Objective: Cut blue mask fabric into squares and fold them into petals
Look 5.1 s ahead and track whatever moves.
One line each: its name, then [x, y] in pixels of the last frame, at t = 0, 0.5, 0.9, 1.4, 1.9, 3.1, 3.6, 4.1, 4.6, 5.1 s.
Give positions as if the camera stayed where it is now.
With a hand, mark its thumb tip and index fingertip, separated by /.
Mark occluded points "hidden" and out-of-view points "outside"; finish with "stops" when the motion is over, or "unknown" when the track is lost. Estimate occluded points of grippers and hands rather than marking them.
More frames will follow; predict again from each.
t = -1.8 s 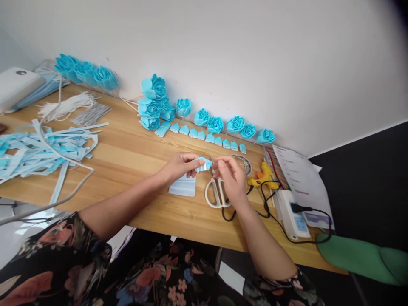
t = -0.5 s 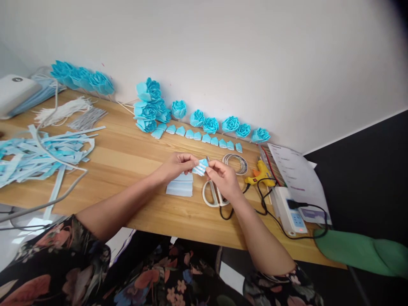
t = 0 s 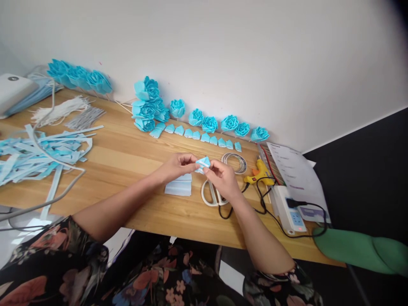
folded blue fabric petal: [203, 163] [203, 167] [203, 167] [201, 170] [200, 172] [204, 164] [201, 164] [203, 162] [197, 159] [171, 145]
left hand: [202, 165]/[197, 169] [201, 168]/[195, 171] [200, 166]/[196, 170] [198, 168]/[196, 171] [199, 169]/[195, 172] [200, 169]/[197, 171] [197, 165]/[193, 171] [197, 157]/[195, 162] [192, 155]/[189, 158] [167, 137]/[163, 143]
right hand: [204, 169]/[210, 176] [202, 171]/[206, 176] [205, 168]/[208, 173] [204, 171]/[206, 175] [204, 171]/[204, 174] [203, 171]/[207, 176] [211, 166]/[206, 158] [209, 165]/[206, 160] [209, 163]/[209, 151] [214, 160]/[212, 150]

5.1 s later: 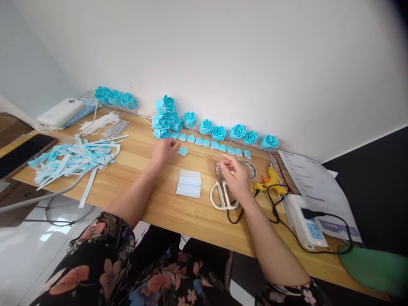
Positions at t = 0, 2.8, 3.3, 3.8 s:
folded blue fabric petal: [183, 151] hidden [180, 142] [180, 142]
right hand: [222, 165]/[220, 156] [220, 167]/[215, 161] [218, 169]/[212, 163] [196, 186]/[192, 178]

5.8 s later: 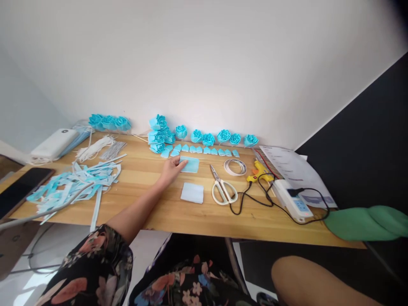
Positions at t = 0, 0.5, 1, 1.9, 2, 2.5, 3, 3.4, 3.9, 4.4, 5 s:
blue mask fabric square: [189, 165] [183, 165] [192, 174] stops
white-handled scissors: [221, 186] [221, 186] [221, 186] [221, 186] [221, 186] [221, 186] [221, 186] [221, 186] [219, 183] [216, 184] [209, 195]
thin white tape roll: [235, 167] [235, 167] [235, 167] [214, 165] [214, 163] [207, 167] [207, 162] [205, 162] [196, 154] stops
left hand: [189, 161]/[178, 167] [183, 159]/[176, 165] [193, 170]/[186, 175] [209, 165]/[211, 165] [207, 162]/[207, 170] [198, 167]/[198, 176] [195, 163]/[195, 170] [193, 157]/[193, 171] [186, 148]/[193, 164] [186, 150]/[195, 162] [187, 154]/[200, 162]

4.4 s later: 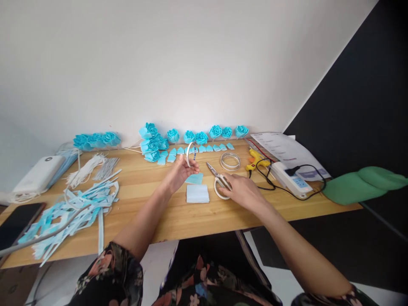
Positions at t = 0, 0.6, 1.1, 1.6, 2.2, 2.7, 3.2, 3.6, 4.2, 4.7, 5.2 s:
white-handled scissors: [219, 180] [216, 194] [211, 192] [211, 185] [230, 177] [224, 183] [228, 188] [228, 188] [228, 188] [224, 179] [206, 182]
thin white tape roll: [191, 155] [194, 155] [196, 159] [203, 161] [193, 155] [193, 155] [210, 171] [230, 161] stops
left hand: [182, 154]/[195, 164] [185, 157]/[199, 162] [188, 163]/[203, 165] [195, 171]/[207, 170] [191, 159]/[195, 164] [191, 160]/[194, 165] [199, 169]/[203, 180] [191, 159]/[195, 161] [226, 203]/[230, 202] [214, 179]/[214, 182] [211, 175]/[212, 182]
right hand: [222, 187]/[222, 177] [218, 204]/[205, 185] [220, 198]/[199, 191] [214, 184]/[198, 183] [227, 181]/[225, 167] [227, 188]/[224, 180] [222, 169]/[214, 166] [234, 164]/[231, 164] [227, 171]/[225, 173] [230, 179]/[226, 168] [218, 184]/[213, 171]

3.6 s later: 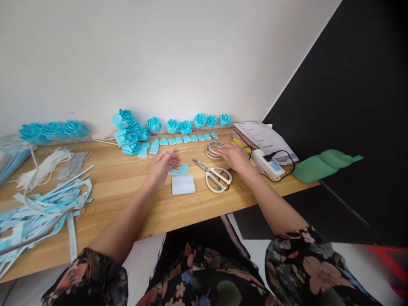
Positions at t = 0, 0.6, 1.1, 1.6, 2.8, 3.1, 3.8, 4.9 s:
white-handled scissors: [214, 175] [214, 175] [209, 169] [192, 172] [202, 182] [202, 185] [201, 186] [198, 176]
left hand: [175, 150]/[179, 151] [212, 192]/[215, 190] [199, 169]/[200, 172] [197, 165]/[197, 172] [204, 176]/[200, 185] [204, 179]/[209, 184] [204, 179]/[209, 184] [199, 168]/[203, 173]
right hand: [219, 153]/[216, 153] [212, 160]/[211, 162] [215, 168]/[211, 157] [203, 174]/[199, 161] [206, 168]/[204, 168] [221, 158]/[216, 157] [214, 165]/[206, 163] [213, 174]/[206, 169]

